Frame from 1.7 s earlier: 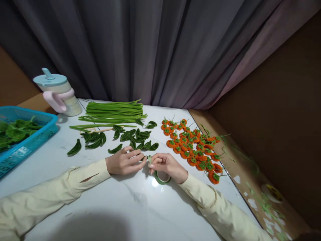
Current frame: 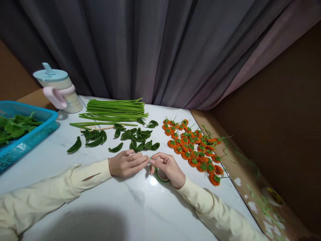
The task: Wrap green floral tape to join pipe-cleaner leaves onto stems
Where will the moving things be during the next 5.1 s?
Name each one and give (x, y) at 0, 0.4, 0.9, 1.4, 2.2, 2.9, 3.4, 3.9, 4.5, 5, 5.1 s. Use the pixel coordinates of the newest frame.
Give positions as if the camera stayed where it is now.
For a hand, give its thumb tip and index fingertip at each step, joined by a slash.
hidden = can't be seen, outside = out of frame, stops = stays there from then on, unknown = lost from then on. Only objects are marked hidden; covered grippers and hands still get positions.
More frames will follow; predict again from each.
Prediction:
left hand: (142, 165)/(147, 163) (141, 164)/(147, 162) (140, 166)/(147, 163) (141, 162)/(151, 160) (147, 156)/(148, 158) (146, 157)/(149, 158) (147, 157)/(150, 157) (149, 157)/(149, 158) (148, 157)/(149, 160) stops

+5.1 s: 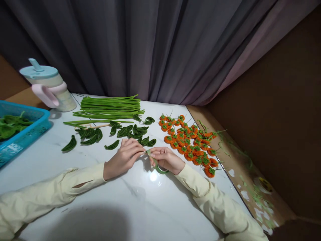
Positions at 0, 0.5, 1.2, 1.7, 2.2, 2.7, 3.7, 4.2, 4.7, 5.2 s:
dark green pipe-cleaner leaf sprig: hidden hidden hidden hidden hidden (141, 153) (142, 159) (142, 154) (133, 143) (134, 146)
left hand: (143, 151)/(146, 153) (144, 151)/(145, 153) (144, 153)/(148, 155) (143, 154)/(147, 155) (138, 153)/(147, 153) (146, 153)/(147, 156) (148, 160)/(149, 163) (149, 154)/(148, 157) (144, 144)/(144, 147) (144, 146)/(144, 149)
right hand: (151, 155)/(149, 154) (151, 153)/(146, 156) (151, 154)/(149, 158) (153, 152)/(148, 157) (151, 154)/(151, 156) (150, 158)/(148, 152) (149, 164)/(152, 163) (149, 160)/(152, 158) (151, 148)/(149, 148) (150, 150)/(149, 149)

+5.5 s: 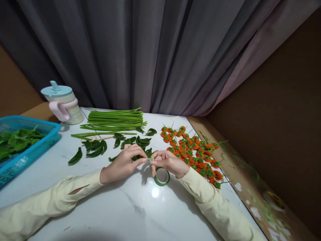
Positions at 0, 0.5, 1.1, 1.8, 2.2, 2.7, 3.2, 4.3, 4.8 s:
dark green pipe-cleaner leaf sprig: (137, 159) (138, 159) (138, 159) (139, 159) (139, 159) (140, 162) (141, 167) (137, 159) (143, 167)
left hand: (147, 158)/(146, 162) (147, 160)/(146, 163) (146, 159)/(147, 162) (147, 157)/(146, 161) (148, 159)/(146, 163) (148, 163)/(149, 166) (148, 164)/(145, 169) (145, 158)/(146, 161) (148, 164)/(147, 168)
right hand: (152, 163)/(152, 162) (151, 163)/(151, 161) (151, 163)/(152, 162) (150, 162)/(154, 162) (150, 164)/(152, 162) (147, 168)/(148, 166) (153, 165)/(147, 168) (153, 160)/(150, 163) (151, 167)/(149, 167)

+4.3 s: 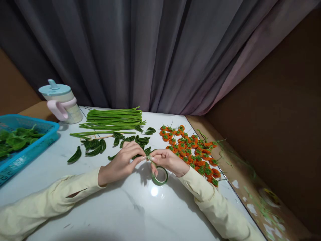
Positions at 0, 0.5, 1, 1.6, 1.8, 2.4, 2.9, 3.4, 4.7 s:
dark green pipe-cleaner leaf sprig: (137, 157) (142, 165) (140, 157) (133, 169) (131, 174) (138, 166) (139, 166) hidden (129, 176)
left hand: (145, 156)/(145, 160) (148, 162)/(147, 166) (149, 161)/(148, 153) (142, 171)/(140, 177) (141, 174)/(141, 182) (141, 168)/(140, 172) (140, 166)/(140, 174) (140, 170)/(137, 176) (144, 165)/(138, 175)
right hand: (152, 159)/(149, 161) (150, 165)/(149, 165) (148, 161)/(151, 166) (143, 173)/(145, 177) (144, 176)/(142, 179) (146, 167)/(145, 172) (146, 172)/(145, 175) (142, 174)/(141, 176) (142, 171)/(141, 173)

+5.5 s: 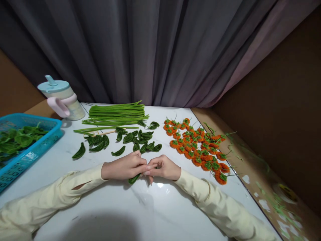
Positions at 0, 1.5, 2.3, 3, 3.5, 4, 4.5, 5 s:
dark green pipe-cleaner leaf sprig: (134, 178) (137, 200) (137, 189) (136, 198) (136, 194) (136, 190) (136, 185) (137, 183)
left hand: (150, 167)/(139, 175) (150, 187)/(145, 194) (150, 173)/(141, 180) (147, 187)/(142, 192) (144, 193)/(136, 186) unknown
right hand: (146, 174)/(147, 175) (159, 186)/(158, 192) (150, 179)/(147, 183) (152, 186)/(158, 189) (152, 192)/(163, 182) (157, 193)/(162, 192) (150, 183)/(148, 187) (151, 181)/(147, 184)

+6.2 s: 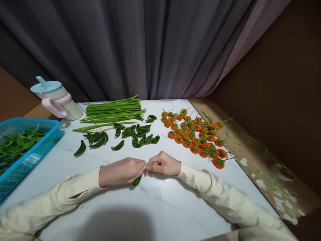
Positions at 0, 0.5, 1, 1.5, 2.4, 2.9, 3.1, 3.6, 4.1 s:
green floral tape roll: hidden (165, 161) (165, 161) (165, 164) (163, 170) stops
dark green pipe-cleaner leaf sprig: (136, 180) (137, 185) (136, 188) (132, 184) (134, 180) (132, 192) (132, 166) (147, 146) (147, 150)
left hand: (145, 169)/(139, 175) (146, 172)/(139, 177) (144, 174)/(137, 178) (139, 172)/(134, 175) (143, 169)/(136, 175) (144, 175)/(136, 182) (144, 157)/(140, 169) (140, 141)/(150, 140) (143, 147)/(139, 145)
right hand: (147, 169)/(147, 174) (150, 171)/(153, 178) (149, 171)/(152, 178) (146, 173)/(148, 177) (147, 170)/(143, 174) (147, 168)/(146, 175) (145, 164)/(139, 168) (152, 146)/(140, 145) (148, 150)/(147, 157)

